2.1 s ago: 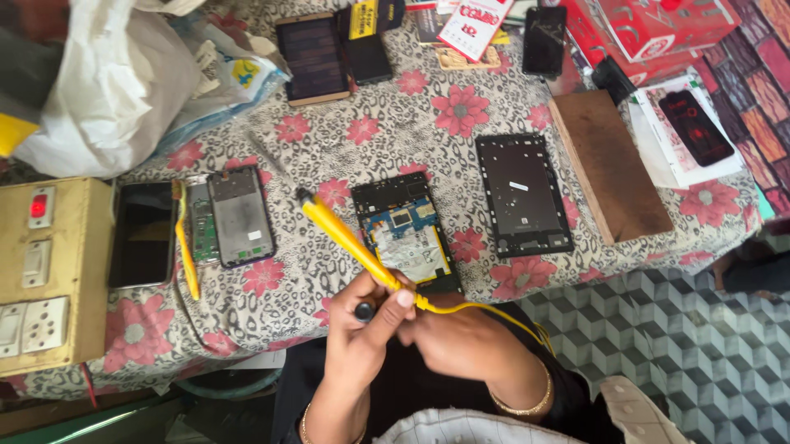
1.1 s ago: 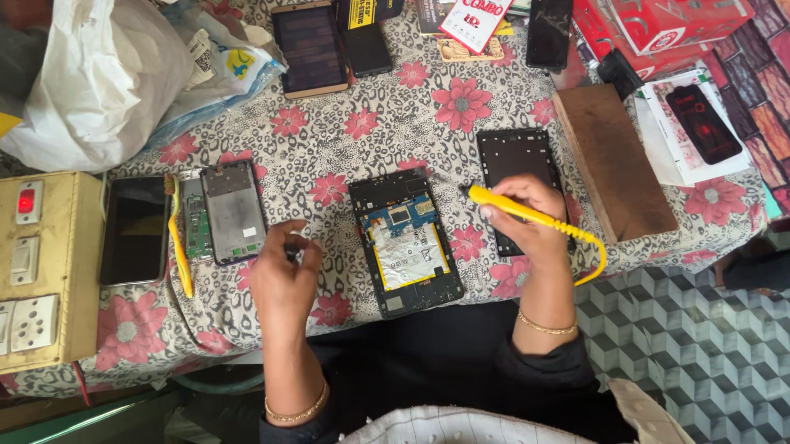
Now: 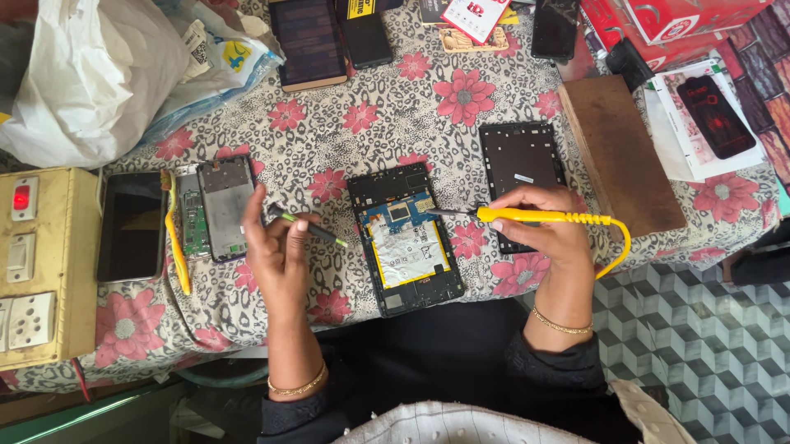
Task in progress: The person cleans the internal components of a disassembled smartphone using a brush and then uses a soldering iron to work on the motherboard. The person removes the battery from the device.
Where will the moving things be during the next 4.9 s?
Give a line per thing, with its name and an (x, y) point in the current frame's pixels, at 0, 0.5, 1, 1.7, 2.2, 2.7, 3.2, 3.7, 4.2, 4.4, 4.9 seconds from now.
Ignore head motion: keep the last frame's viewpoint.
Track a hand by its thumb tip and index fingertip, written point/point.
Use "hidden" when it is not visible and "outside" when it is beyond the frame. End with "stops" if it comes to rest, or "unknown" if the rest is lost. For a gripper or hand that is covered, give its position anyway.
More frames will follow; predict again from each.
yellow soldering iron: (509, 215) (507, 217) (505, 218) (502, 216) (502, 215) (503, 213) (513, 209) (509, 207) (501, 207) (492, 208) (489, 207)
black and green screwdriver: (316, 231) (331, 220) stops
left hand: (304, 220)/(270, 194) (325, 221)/(294, 210) (328, 219)/(304, 209) stops
right hand: (499, 225)/(495, 207) (499, 226)/(494, 210) (497, 229)/(489, 211) (494, 227)/(488, 209) (491, 227)/(486, 208) (491, 224)/(485, 206) (501, 217)/(499, 202) (495, 213)/(495, 198) (487, 215)/(483, 201) (478, 216)/(474, 202) (475, 213)/(473, 200)

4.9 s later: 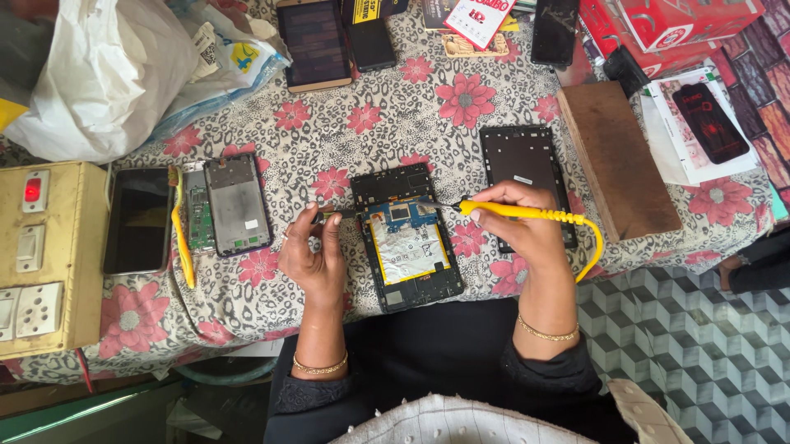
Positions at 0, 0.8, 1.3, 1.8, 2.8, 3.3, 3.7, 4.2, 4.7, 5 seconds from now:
yellow soldering iron: (491, 208) (488, 215) (488, 213) (503, 214) (507, 216) (499, 218) (484, 221) (478, 219) (466, 221) (481, 218)
right hand: (477, 214)/(475, 201) (473, 221)/(470, 210) (472, 219)/(470, 209) (487, 220)/(485, 209) (490, 221)/(490, 211) (482, 223)/(480, 215) (470, 227)/(465, 218) (461, 224)/(460, 216) (449, 229)/(448, 221) (465, 224)/(463, 215)

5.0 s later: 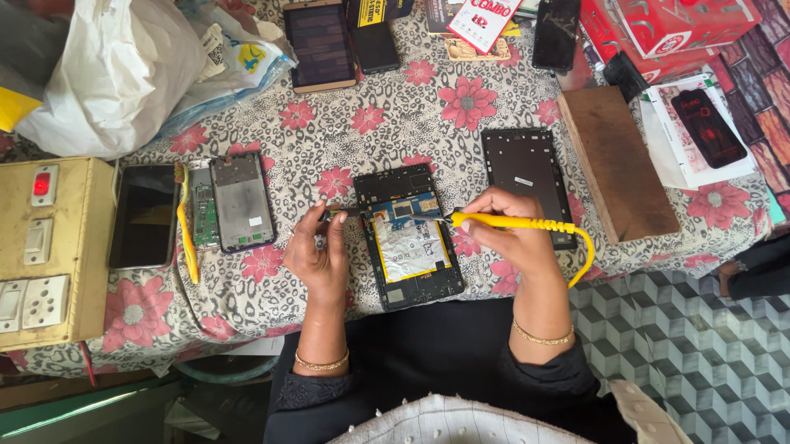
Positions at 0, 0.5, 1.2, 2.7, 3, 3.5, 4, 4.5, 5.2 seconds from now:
yellow soldering iron: (484, 220) (489, 219) (476, 224) (454, 243) (452, 241) stops
right hand: (468, 225)/(465, 216) (472, 224)/(469, 216) (460, 231)/(458, 220) (442, 249)/(432, 229) stops

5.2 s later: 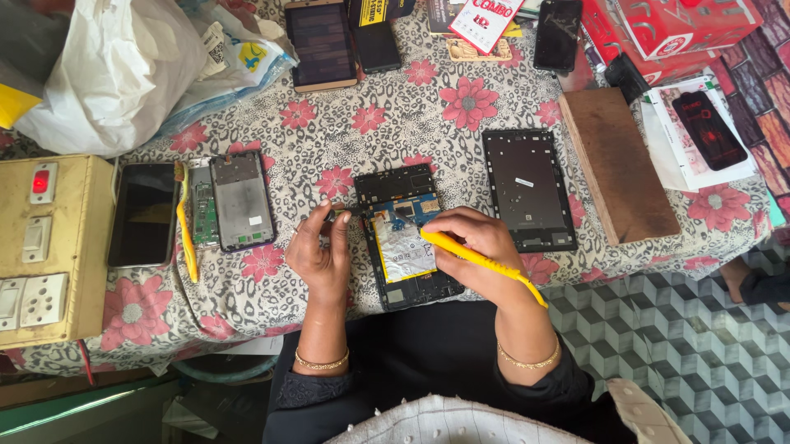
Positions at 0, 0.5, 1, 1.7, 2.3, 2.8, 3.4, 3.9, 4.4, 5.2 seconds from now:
yellow soldering iron: (448, 244) (448, 236) (455, 224) (480, 220) (477, 228) (464, 231) (458, 227) (457, 227) stops
right hand: (438, 251)/(428, 229) (435, 240)/(428, 220) (438, 227)/(438, 207) (463, 223)/(462, 207) (458, 233)/(458, 220) (443, 236)/(447, 221) (438, 230)/(442, 214) stops

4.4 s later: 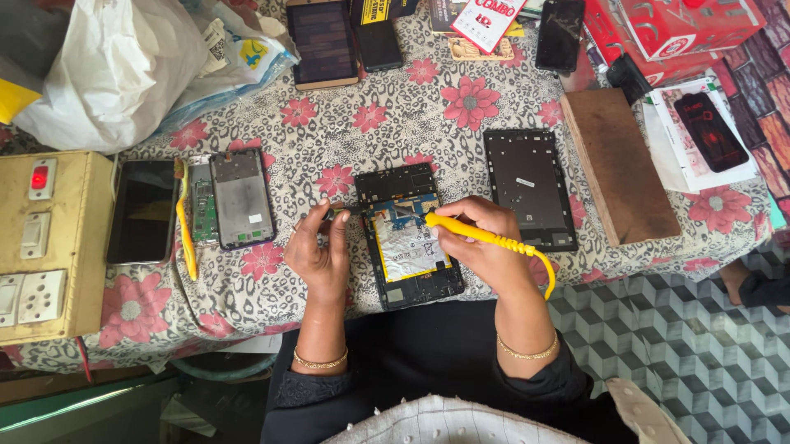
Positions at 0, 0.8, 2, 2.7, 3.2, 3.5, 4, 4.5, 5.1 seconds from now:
yellow soldering iron: (456, 227) (456, 232) (434, 245) (431, 243) (431, 241) (429, 247) (427, 239) (431, 235) (517, 217)
right hand: (437, 231)/(440, 213) (435, 234)/(440, 217) (418, 248)/(417, 234) (415, 246)/(416, 233) (414, 245)/(415, 229) (413, 252)/(412, 235) (409, 243)/(412, 224) (414, 238)/(418, 221) (500, 220)/(501, 202)

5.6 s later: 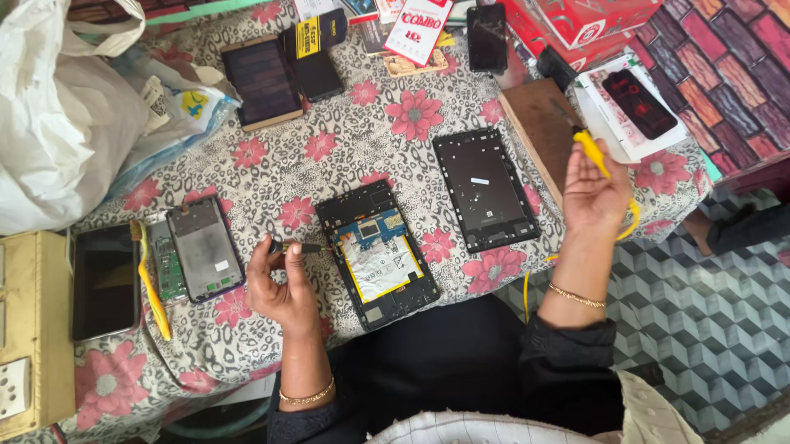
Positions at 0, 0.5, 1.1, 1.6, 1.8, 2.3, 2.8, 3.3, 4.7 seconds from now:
yellow soldering iron: (591, 150) (573, 137) (562, 144) stops
black and green screwdriver: (300, 248) (300, 246) (295, 247) (266, 266) (275, 245) (310, 250) (303, 245) (305, 243) hidden
blue circuit board: (369, 231) (369, 231) (369, 231) (369, 231) (366, 233) (367, 232) (359, 217) (352, 206) (341, 207)
left hand: (293, 244)/(267, 237) (292, 243)/(266, 237) (284, 245)/(256, 237) (238, 253)/(224, 236) (283, 239)/(268, 221) (324, 260)/(316, 213) (328, 243)/(305, 213) (316, 236)/(306, 211) (314, 250)/(324, 222)
right hand: (616, 153)/(602, 142) (592, 137)/(572, 129) (520, 175)/(515, 161) (401, 265)/(388, 226) (397, 245)/(386, 217) (406, 238)/(392, 217) (394, 203)/(389, 198) (385, 186)/(382, 174) (359, 226)/(347, 209)

